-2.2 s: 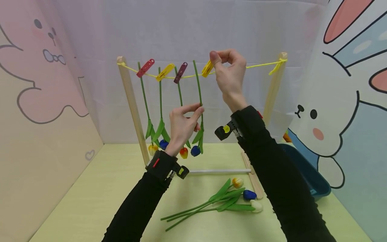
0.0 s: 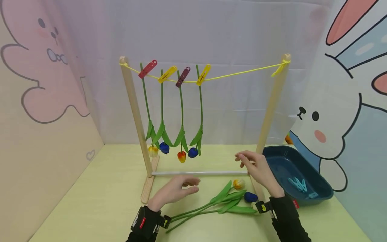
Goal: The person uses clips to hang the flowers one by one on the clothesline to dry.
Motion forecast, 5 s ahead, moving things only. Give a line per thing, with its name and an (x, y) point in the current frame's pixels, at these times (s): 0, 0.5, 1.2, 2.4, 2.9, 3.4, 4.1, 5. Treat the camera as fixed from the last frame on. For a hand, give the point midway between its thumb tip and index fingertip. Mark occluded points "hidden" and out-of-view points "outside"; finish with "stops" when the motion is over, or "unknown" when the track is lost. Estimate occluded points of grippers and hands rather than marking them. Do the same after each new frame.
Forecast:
light blue clip: (294, 182) (294, 182) hidden hidden hidden hidden (266, 163) (261, 166)
left hand: (199, 185) (202, 200) (202, 200) (202, 201) (201, 201) (202, 201) (202, 201) (199, 210)
right hand: (236, 156) (247, 160) (281, 162) unknown

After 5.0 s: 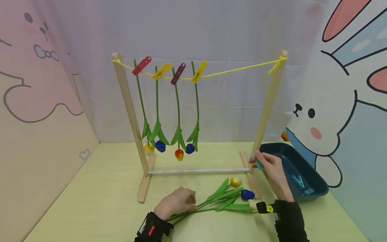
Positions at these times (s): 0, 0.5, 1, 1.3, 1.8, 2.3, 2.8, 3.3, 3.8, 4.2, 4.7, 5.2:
blue tulip: (215, 200) (215, 200) (215, 200) (214, 200) (212, 199) (210, 191) (209, 182) (201, 171) (202, 169) (199, 165) (191, 157) (182, 157)
light blue clip: (258, 163) (261, 164) (260, 164) (260, 164) (261, 164) (263, 163) (266, 162) (268, 161) (270, 161) stops
left hand: (196, 208) (196, 210) (193, 216) (193, 215) (192, 211) (191, 198) (189, 188) (185, 179) (184, 172) (180, 168) (171, 160) (160, 155)
right hand: (252, 156) (254, 156) (253, 156) (254, 157) (255, 156) (257, 155) (261, 153) (264, 151) (266, 152) stops

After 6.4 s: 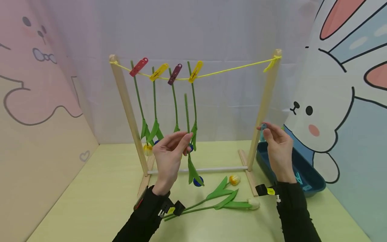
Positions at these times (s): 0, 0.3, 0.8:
blue tulip: (189, 148) (203, 136) (210, 120)
light blue clip: (262, 132) (257, 113) (237, 77)
left hand: (187, 137) (200, 128) (211, 107)
right hand: (263, 126) (258, 105) (243, 67)

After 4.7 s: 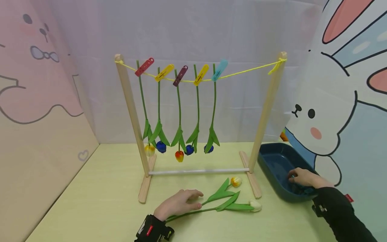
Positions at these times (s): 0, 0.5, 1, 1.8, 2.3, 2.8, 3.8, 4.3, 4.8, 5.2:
teal clip: hidden hidden hidden (294, 167) (286, 162) (261, 161) (263, 167) (261, 163) stops

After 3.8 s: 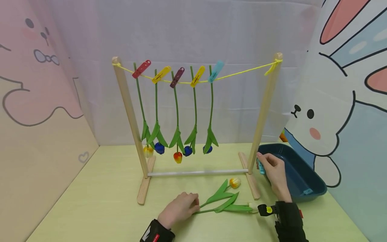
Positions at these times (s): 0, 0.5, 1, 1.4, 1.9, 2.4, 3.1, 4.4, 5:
yellow tulip: (204, 204) (204, 204) (204, 204) (204, 202) (203, 195) (200, 189) (197, 182) (193, 170) (185, 172)
left hand: (199, 209) (199, 208) (196, 209) (196, 208) (195, 198) (194, 193) (189, 187) (185, 170) (174, 166)

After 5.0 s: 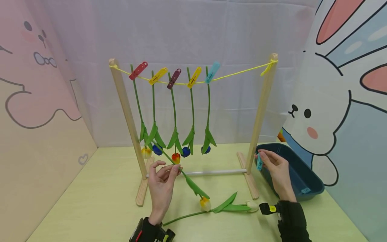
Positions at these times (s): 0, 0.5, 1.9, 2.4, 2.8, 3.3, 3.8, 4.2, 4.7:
teal clip: (259, 162) (258, 161) (254, 138) (253, 116) (251, 96) (248, 77) (243, 65) (240, 66) (236, 68)
yellow tulip: (183, 172) (184, 169) (212, 154) (218, 144) (222, 137) (228, 126) (228, 121) stops
left hand: (172, 166) (177, 163) (211, 148) (216, 138) unknown
right hand: (258, 152) (256, 152) (256, 136) (255, 113) (254, 91) (251, 70) (248, 56) (245, 55) (240, 56)

